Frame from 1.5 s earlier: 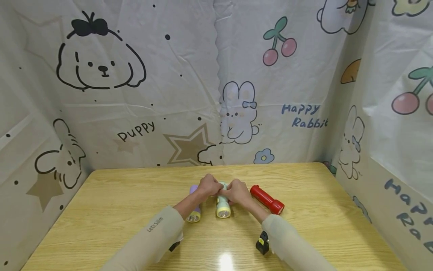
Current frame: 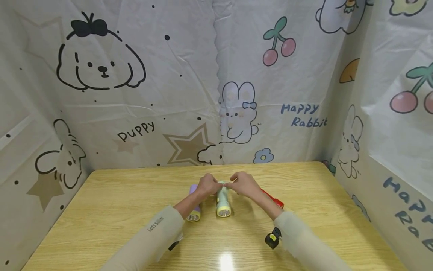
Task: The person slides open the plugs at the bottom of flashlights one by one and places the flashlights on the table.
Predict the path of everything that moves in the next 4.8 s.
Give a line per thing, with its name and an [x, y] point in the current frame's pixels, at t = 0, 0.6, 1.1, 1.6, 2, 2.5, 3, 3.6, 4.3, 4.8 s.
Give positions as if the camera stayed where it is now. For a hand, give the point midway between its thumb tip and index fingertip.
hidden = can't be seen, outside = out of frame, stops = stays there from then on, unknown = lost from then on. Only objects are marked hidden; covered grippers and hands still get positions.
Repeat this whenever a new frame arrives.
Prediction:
right hand: [223, 181] [231, 176] [238, 177] [247, 179] [250, 181] [252, 184] [253, 187] [253, 191] stops

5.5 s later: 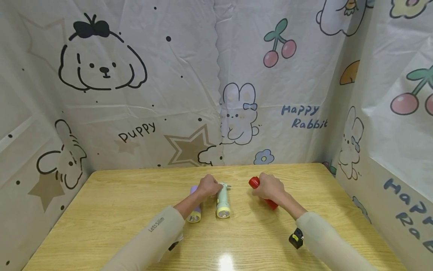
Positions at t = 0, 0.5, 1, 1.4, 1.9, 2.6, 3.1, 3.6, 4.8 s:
red flashlight: [265, 193] [262, 190] [261, 188] [260, 186] [258, 184] [255, 181] [254, 180] [251, 179] [250, 178]
left hand: [215, 186] [214, 186] [213, 185] [213, 180] [216, 172] [229, 169] [233, 168] [234, 167] [234, 164]
right hand: [252, 188] [251, 183] [251, 181] [250, 178] [248, 174] [246, 174] [245, 174] [242, 174] [241, 172]

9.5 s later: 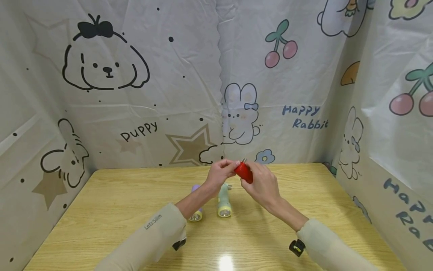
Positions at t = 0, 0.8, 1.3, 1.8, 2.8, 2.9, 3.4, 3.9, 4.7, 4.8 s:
red flashlight: [248, 177] [248, 177] [249, 176] [252, 177] [254, 182] [254, 182] [255, 184] [255, 185] [257, 189] [257, 189]
left hand: [233, 164] [233, 163] [234, 162] [239, 165] [240, 168] [241, 168] [242, 169] [242, 170] [243, 173] [243, 173]
right hand: [239, 170] [239, 170] [239, 170] [241, 170] [242, 173] [242, 174] [243, 175] [244, 176] [245, 179] [245, 180]

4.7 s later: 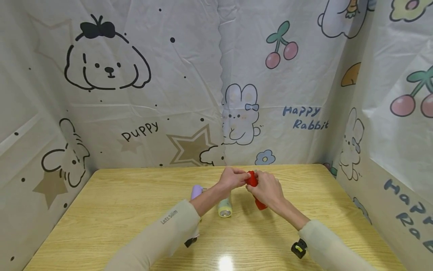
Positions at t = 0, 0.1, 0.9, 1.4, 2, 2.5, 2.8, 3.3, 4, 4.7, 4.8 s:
left hand: [243, 174] [244, 174] [245, 176] [246, 177] [248, 177] [248, 178] [247, 178] [247, 180] stops
right hand: [245, 180] [246, 180] [247, 182] [248, 183] [250, 184] [250, 186] [250, 186] stops

